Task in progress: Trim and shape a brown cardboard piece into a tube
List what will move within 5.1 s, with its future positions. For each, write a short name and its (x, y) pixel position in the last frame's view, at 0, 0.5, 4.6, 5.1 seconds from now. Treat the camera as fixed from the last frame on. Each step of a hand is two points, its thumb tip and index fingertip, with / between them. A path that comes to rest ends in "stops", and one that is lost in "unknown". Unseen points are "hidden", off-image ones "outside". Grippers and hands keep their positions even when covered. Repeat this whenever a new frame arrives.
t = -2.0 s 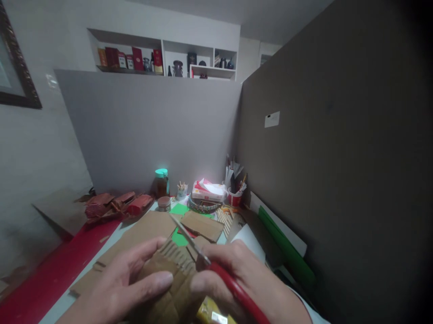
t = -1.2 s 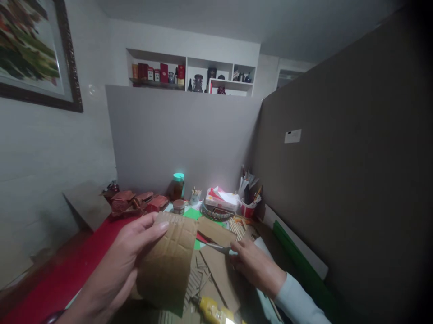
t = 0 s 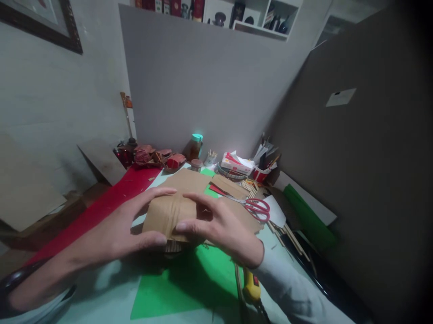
curved brown cardboard piece: (169, 217) (168, 234) (221, 229) (218, 233)
corrugated cardboard boat hull: (173, 248) hidden (218, 201) (212, 206)
left hand: (168, 232)/(173, 192) (164, 250)/(176, 209) (220, 222)/(218, 199) unknown
right hand: (170, 226)/(180, 196) (168, 251)/(173, 209) (212, 241)/(210, 222) (212, 241)/(215, 210)

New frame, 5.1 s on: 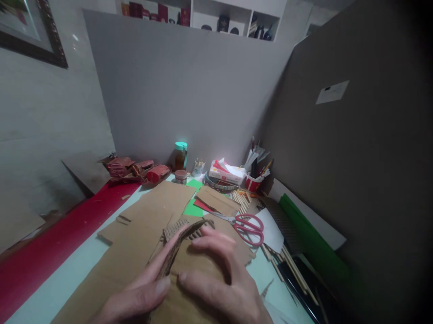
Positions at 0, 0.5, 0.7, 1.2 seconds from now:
curved brown cardboard piece: (186, 281) (188, 286) (189, 285) (195, 284)
corrugated cardboard boat hull: (177, 241) (175, 250) (174, 251) outside
right hand: (177, 296)/(185, 245) (181, 289)/(184, 241) (181, 296)/(176, 262) outside/(180, 272)

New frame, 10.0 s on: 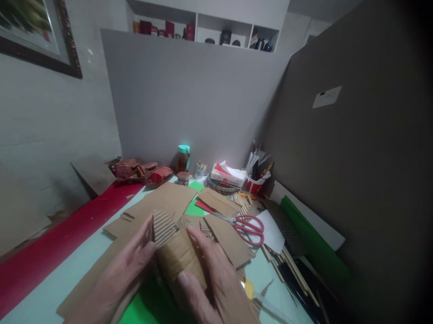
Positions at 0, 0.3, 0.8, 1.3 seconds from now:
curved brown cardboard piece: (180, 259) (183, 260) (179, 268) (168, 265)
corrugated cardboard boat hull: (166, 236) (172, 229) (173, 228) (170, 222)
right hand: (183, 273)/(190, 229) (183, 271)/(197, 226) (173, 288)/(193, 228) (171, 291)/(193, 226)

